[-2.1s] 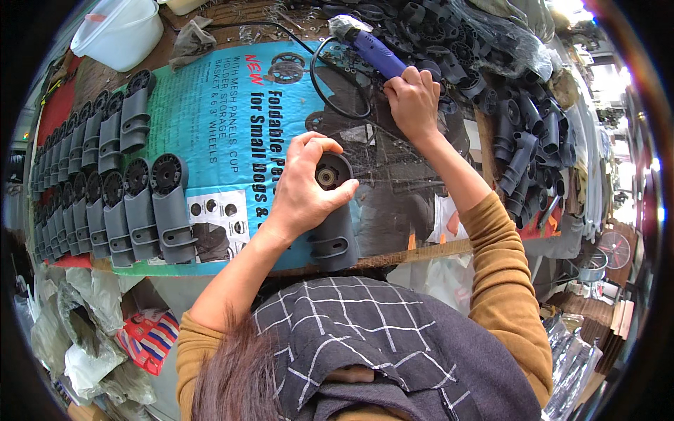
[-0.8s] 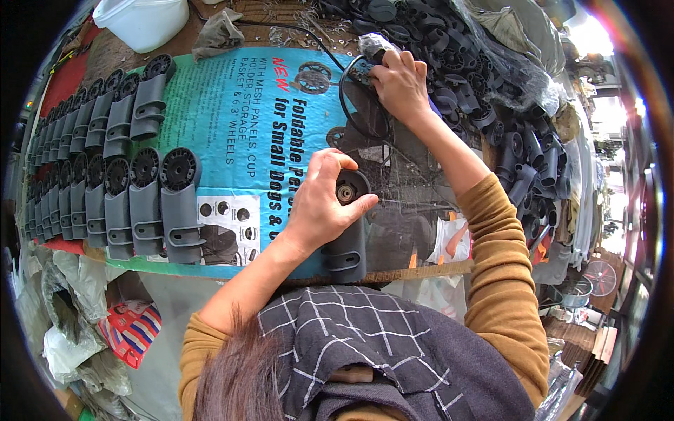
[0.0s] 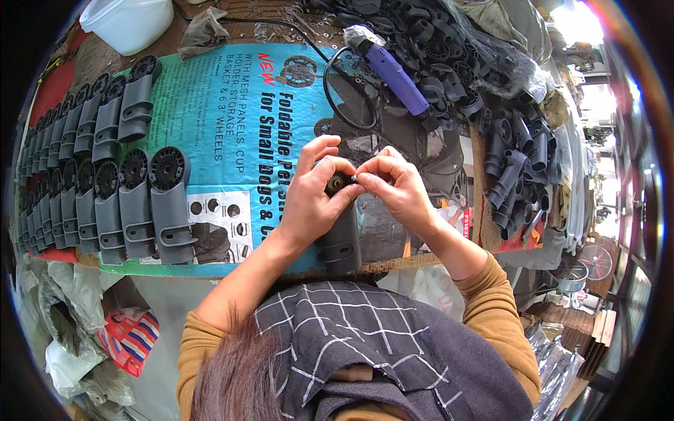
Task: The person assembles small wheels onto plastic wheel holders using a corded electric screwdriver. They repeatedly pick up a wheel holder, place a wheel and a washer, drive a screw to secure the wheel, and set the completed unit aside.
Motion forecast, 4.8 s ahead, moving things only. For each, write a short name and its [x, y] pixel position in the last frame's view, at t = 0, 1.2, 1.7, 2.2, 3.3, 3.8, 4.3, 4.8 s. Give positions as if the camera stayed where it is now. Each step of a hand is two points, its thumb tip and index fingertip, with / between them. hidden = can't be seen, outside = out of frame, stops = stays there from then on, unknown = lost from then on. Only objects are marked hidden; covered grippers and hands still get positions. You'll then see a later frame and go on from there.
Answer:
purple corded electric screwdriver: [392, 76] [449, 63] [467, 82] [508, 144] [462, 202] [445, 213] [431, 186] [378, 52]
left hand: [360, 186]/[348, 172] [359, 184]/[347, 179] [359, 184]/[347, 178] [358, 184]/[347, 177] [351, 183]/[345, 171] [353, 180]/[349, 153] [359, 183]/[348, 154] [342, 170]/[341, 153]
right hand: [361, 180]/[359, 179] [420, 60]/[440, 60] [446, 76]/[467, 76] [540, 140]/[504, 99] [518, 259]/[476, 125] [481, 288]/[434, 133] [473, 243]/[399, 85] [386, 65]/[403, 41]

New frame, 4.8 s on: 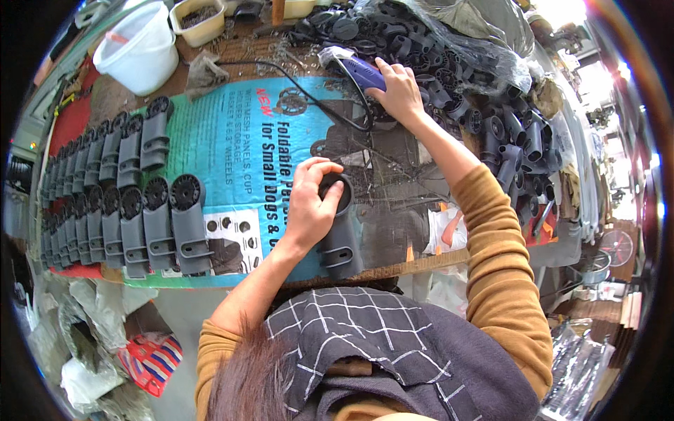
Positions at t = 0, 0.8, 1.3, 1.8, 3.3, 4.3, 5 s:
gray plastic wheel holder: [190, 224] [192, 230] [320, 218] [335, 202] [354, 218] [352, 227] [358, 223]
dark round plastic joint cap: hidden hidden hidden hidden [438, 89] [345, 180] [345, 191]
small metal coil spring: hidden hidden hidden [321, 67] [345, 184] hidden hidden
left hand: [338, 184]/[335, 169] [190, 192]/[175, 159] [317, 163]/[298, 134] [310, 65]/[305, 65] [355, 207]/[323, 161] [342, 200]/[326, 172] [358, 180]/[327, 195]
right hand: [370, 85]/[382, 59] [507, 85]/[503, 80] [393, 163]/[386, 156] [389, 103]/[389, 93] [442, 91]/[451, 89] [357, 193]/[348, 173] [352, 203]/[350, 178]

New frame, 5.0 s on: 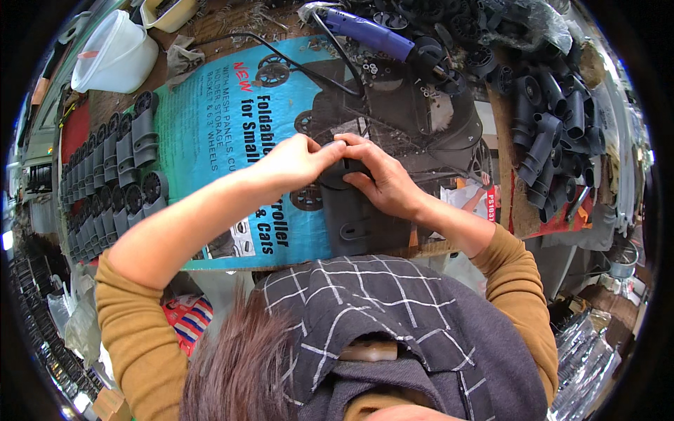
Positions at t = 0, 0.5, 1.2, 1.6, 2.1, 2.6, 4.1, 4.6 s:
gray plastic wheel holder: [347, 208] [353, 222] [362, 170] [330, 210] [331, 209] [328, 211] [332, 210] [333, 211]
dark round plastic joint cap: [339, 166] [354, 174] [335, 175] hidden hidden hidden hidden hidden
left hand: [351, 154]/[323, 169] [356, 178]/[340, 158] [334, 196]/[319, 141] [352, 166]/[324, 133] [352, 177]/[334, 144] [354, 176]/[336, 142] [359, 172]/[332, 140] [357, 171]/[347, 166]
right hand: [348, 179]/[343, 152] [358, 211]/[354, 153] [360, 175]/[350, 149] [351, 169]/[349, 153] [393, 91]/[394, 91] [396, 70]/[401, 70] [372, 84]/[379, 82] [377, 53]/[389, 48]

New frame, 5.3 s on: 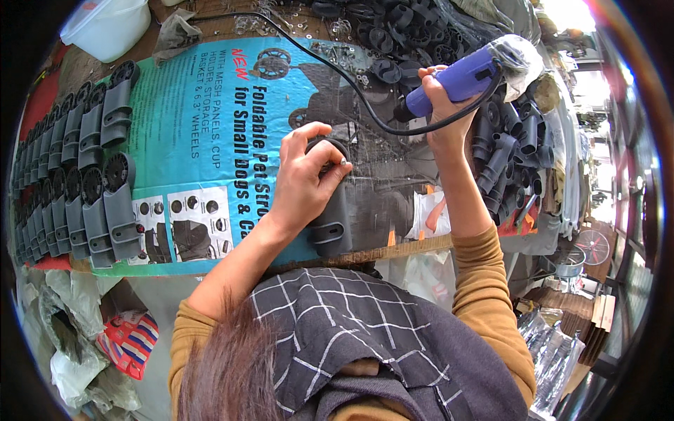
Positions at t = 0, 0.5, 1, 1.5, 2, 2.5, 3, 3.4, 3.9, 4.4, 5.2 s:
purple corded electric screwdriver: [463, 80] [488, 146] [479, 157] [462, 161] [438, 155] [452, 146] [358, 35] [367, 48] stops
gray plastic wheel holder: [331, 208] [331, 211] [330, 214] [330, 212] [331, 214] [328, 217] [329, 206] [488, 75] hidden hidden hidden
gray plastic wheel holder: [121, 206] [121, 206] [121, 206] [121, 206] [121, 206] [121, 206] [121, 206] [121, 206] [123, 207] [266, 202] [314, 190]
left hand: [346, 168]/[338, 162] [345, 169]/[338, 161] [346, 170]/[340, 157] [339, 168]/[336, 154] [343, 164]/[334, 132] [346, 164]/[334, 135] [331, 152]/[327, 133] [394, 90]/[379, 55] [126, 171]/[104, 144] [275, 174]/[249, 126] [252, 2]/[249, 3]
right hand: [422, 74]/[460, 68] [517, 155]/[493, 97] [489, 174]/[475, 98] [446, 181]/[441, 97] [406, 183]/[404, 91] [410, 136]/[404, 63] [364, 49]/[385, 29] [489, 90]/[470, 92] [434, 140]/[431, 122] [342, 124]/[348, 112] [358, 37]/[364, 37]

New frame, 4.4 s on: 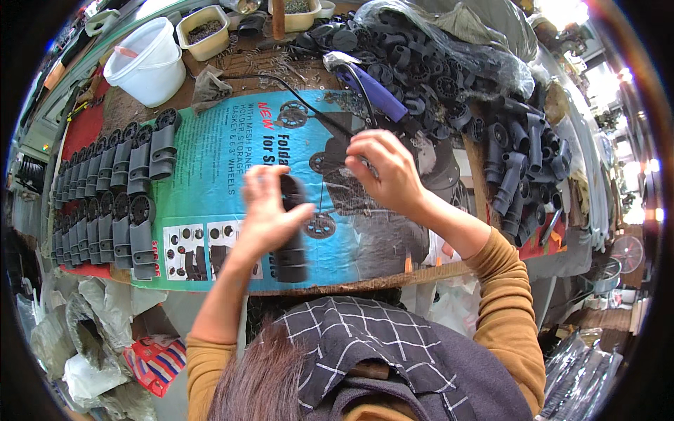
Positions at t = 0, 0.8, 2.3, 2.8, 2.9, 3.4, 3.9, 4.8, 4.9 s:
gray plastic wheel holder: [291, 232] [331, 221] [331, 221] [342, 231] [342, 230] [342, 239] [353, 236] stops
dark round plastic joint cap: hidden hidden hidden hidden hidden [464, 115] [379, 190] [348, 190] [345, 194]
small metal coil spring: hidden hidden [349, 147] [340, 188] [339, 188] [340, 199] hidden hidden hidden
left hand: [300, 210]/[277, 169] [271, 58]/[269, 59] [343, 160]/[338, 140] [347, 216]/[326, 170] [348, 216]/[326, 171] [345, 230]/[326, 181] [363, 178]/[370, 167] [350, 228]/[329, 179] [349, 222]/[330, 180]
right hand: [352, 163]/[356, 152] [353, 87]/[357, 85] [352, 152]/[359, 133] [347, 195]/[351, 189] [344, 195]/[348, 189] [453, 113]/[468, 119] [402, 203]/[397, 190] [359, 201]/[355, 177] [355, 203]/[349, 180]

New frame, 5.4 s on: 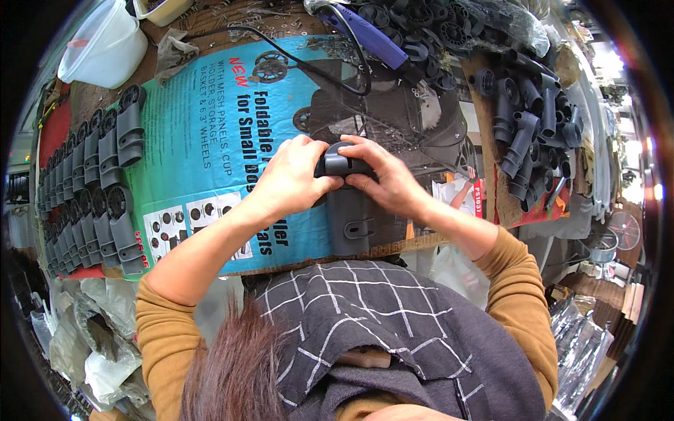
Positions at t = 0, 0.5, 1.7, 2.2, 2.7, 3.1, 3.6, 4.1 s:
purple corded electric screwdriver: [369, 39] [369, 39] [369, 39] [369, 39] [369, 39] [369, 39] [369, 39] [352, 26]
gray plastic wheel holder: [349, 208] [359, 219] [361, 209] stops
dark round plastic joint cap: [342, 161] [370, 181] hidden hidden hidden hidden hidden hidden
left hand: [340, 183]/[323, 153] [382, 178]/[363, 167] [375, 180]/[359, 143] [375, 181]/[363, 148] [373, 180]/[357, 141] [377, 179]/[357, 142] [376, 175]/[361, 148] [375, 175]/[366, 170]
right hand: [349, 179]/[343, 152] [371, 209]/[378, 156] [371, 157]/[363, 156] [417, 94]/[419, 92] [363, 169]/[366, 164] [400, 116]/[400, 112] [384, 136]/[391, 135] [360, 41]/[373, 23]

